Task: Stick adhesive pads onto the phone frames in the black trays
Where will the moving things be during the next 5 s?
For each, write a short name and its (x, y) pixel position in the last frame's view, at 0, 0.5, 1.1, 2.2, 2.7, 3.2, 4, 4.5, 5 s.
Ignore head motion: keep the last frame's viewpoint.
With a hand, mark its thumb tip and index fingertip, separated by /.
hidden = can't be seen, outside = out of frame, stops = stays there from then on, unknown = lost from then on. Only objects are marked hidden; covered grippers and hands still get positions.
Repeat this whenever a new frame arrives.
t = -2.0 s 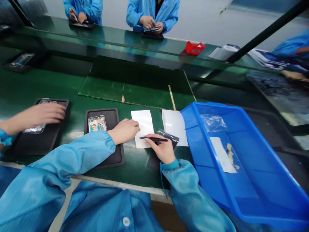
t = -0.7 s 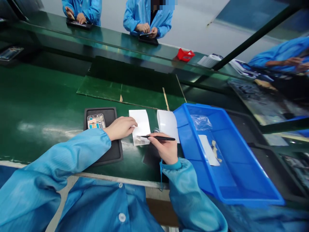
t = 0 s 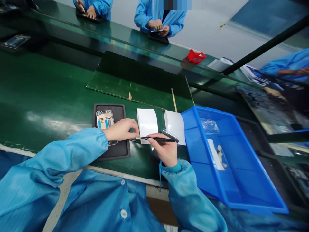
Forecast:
black tweezers: (160, 139) (157, 137) (133, 125) (120, 116) stops
black tray with phone frame: (111, 130) (111, 130) (111, 131) (107, 127) (107, 126) (106, 125) (105, 123) (106, 124) (108, 125)
small gray adhesive pad: (138, 137) (136, 136) (114, 127) (106, 119) stops
left hand: (137, 135)/(138, 136) (132, 129)/(134, 129) (98, 113)/(100, 106) (98, 114)/(100, 110) (98, 113)/(100, 110) (98, 113)/(100, 110) (98, 113)/(100, 110) (99, 118)/(102, 119) (100, 124)/(103, 122)
right hand: (148, 138)/(149, 136) (146, 136)/(147, 136) (123, 123)/(125, 124) (111, 117)/(112, 118) stops

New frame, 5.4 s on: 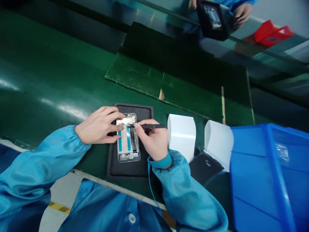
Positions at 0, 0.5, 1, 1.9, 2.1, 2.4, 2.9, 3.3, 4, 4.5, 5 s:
black tweezers: (150, 126) (149, 125) (148, 124) (197, 144) (188, 147) (175, 158) (172, 159) (183, 159) (226, 169) (199, 168) (197, 166)
black tray with phone frame: (131, 140) (130, 140) (129, 140) (68, 112) (73, 110) (57, 105) stops
black tray with phone frame: (212, 19) (212, 19) (212, 19) (212, 19) (212, 19) (212, 19) (227, 67) (180, 70) (138, 157) (135, 151) (135, 151)
left hand: (119, 134)/(123, 129) (116, 139)/(122, 130) (118, 140)/(121, 129) (55, 99)/(46, 104) (84, 83)/(75, 85) (174, 77)/(174, 66) (177, 69)/(176, 64) (147, 63)/(143, 56) (148, 113)/(151, 110) (170, 148)/(173, 145) (169, 148)/(172, 146)
right hand: (137, 124)/(138, 125) (137, 124)/(138, 124) (138, 123)/(137, 123) (185, 143)/(179, 141) (179, 146)/(177, 146) (175, 152)/(170, 153) (180, 152)/(171, 152) (186, 153)/(177, 151) (212, 165)/(206, 159) (187, 164)/(186, 160) (184, 163)/(184, 160)

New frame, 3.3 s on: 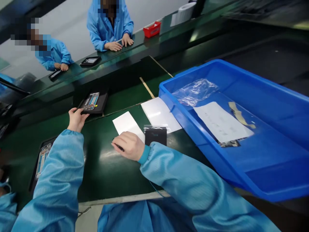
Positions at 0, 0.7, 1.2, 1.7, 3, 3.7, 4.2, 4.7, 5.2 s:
black tweezers: (119, 147) (139, 135) (143, 145) (143, 145) (135, 154) (124, 157) (123, 156) (122, 154) (108, 143)
black tray with phone frame: (94, 102) (98, 165) (101, 164) (101, 164) (101, 164) (101, 164) (101, 164) (101, 164) (105, 163)
small gray adhesive pad: hidden hidden hidden hidden (119, 163) (110, 164) (109, 163) (108, 160) (97, 152)
left hand: (82, 109)/(78, 108) (93, 134)/(98, 130) (129, 144)/(130, 140) (129, 145)/(130, 141) (115, 161)/(118, 160) (106, 162)/(110, 162) (106, 162)/(108, 162) (103, 160)/(107, 159) (89, 153)/(92, 153)
right hand: (114, 143)/(114, 145) (129, 139)/(132, 137) (135, 148)/(136, 145) (136, 148)/(136, 146) (126, 156)/(128, 154) (117, 159)/(118, 157) (116, 158)/(118, 157) (115, 155)/(117, 154) (100, 146)/(105, 145)

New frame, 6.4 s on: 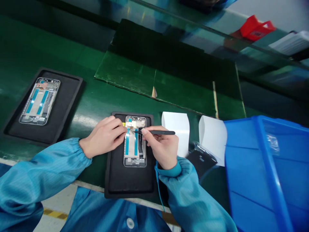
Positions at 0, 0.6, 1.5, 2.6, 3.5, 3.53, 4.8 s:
black tweezers: (157, 132) (158, 132) (157, 133) (157, 133) (162, 131) (162, 131) (185, 133)
black tray with phone frame: (131, 155) (132, 155) (131, 154) (131, 155) (132, 156) (132, 156) (44, 117)
left hand: (125, 133)/(126, 133) (125, 133)/(126, 133) (125, 133)/(125, 133) (127, 138)/(130, 131) (126, 139)/(130, 131) (126, 138)/(130, 130) (98, 95)/(92, 97)
right hand: (143, 129)/(145, 130) (142, 129)/(145, 130) (142, 129)/(144, 130) (142, 129)/(144, 130) (148, 128)/(149, 127) (148, 128)/(149, 127) (174, 132)/(167, 128)

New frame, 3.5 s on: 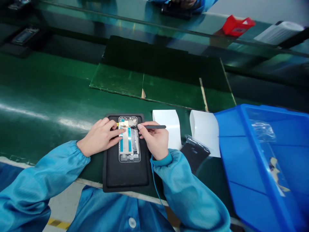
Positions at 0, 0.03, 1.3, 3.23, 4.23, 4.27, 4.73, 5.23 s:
black tweezers: (151, 127) (151, 127) (166, 125) (154, 148) (165, 143) (155, 144) (159, 142) (154, 140)
black tray with phone frame: (126, 151) (126, 151) (51, 112) hidden (58, 117) stops
left hand: (120, 137)/(124, 130) (120, 137)/(124, 129) (93, 101)/(88, 103) (149, 119)/(147, 115) (157, 118)/(152, 118) (156, 118)/(151, 118) (149, 120)/(148, 118) (150, 120)/(149, 118)
right hand: (138, 125)/(140, 125) (138, 125)/(140, 125) (154, 124)/(151, 123) (140, 145)/(140, 144) (159, 142)/(161, 126) (158, 142)/(160, 127) (151, 141)/(155, 127) (144, 140)/(151, 126)

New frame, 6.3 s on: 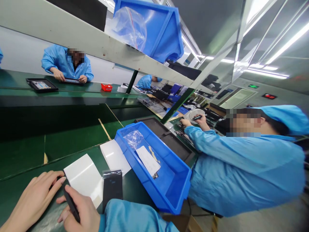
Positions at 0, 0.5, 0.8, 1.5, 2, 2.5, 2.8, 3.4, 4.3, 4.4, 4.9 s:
black tweezers: (71, 204) (70, 202) (71, 200) (74, 199) (73, 200) (75, 200) (75, 210) (102, 192) (107, 185) stops
black tray with phone frame: (70, 81) (70, 81) (70, 81) (70, 81) (60, 127) (33, 146) (6, 161) outside (35, 231) stops
left hand: (62, 180)/(63, 178) (60, 183)/(61, 179) (60, 184)/(62, 180) (60, 175)/(62, 173) (61, 142)/(62, 138) (19, 157)/(14, 156) outside outside (88, 196)/(91, 186) (88, 196)/(91, 186) (86, 193)/(90, 187)
right hand: (60, 215)/(66, 188) (62, 216)/(65, 188) (62, 212)/(68, 188) (70, 203)/(69, 182) (64, 211)/(66, 181) (64, 208)/(65, 186) (60, 215)/(57, 207) (86, 196)/(83, 187) (98, 196)/(99, 189) stops

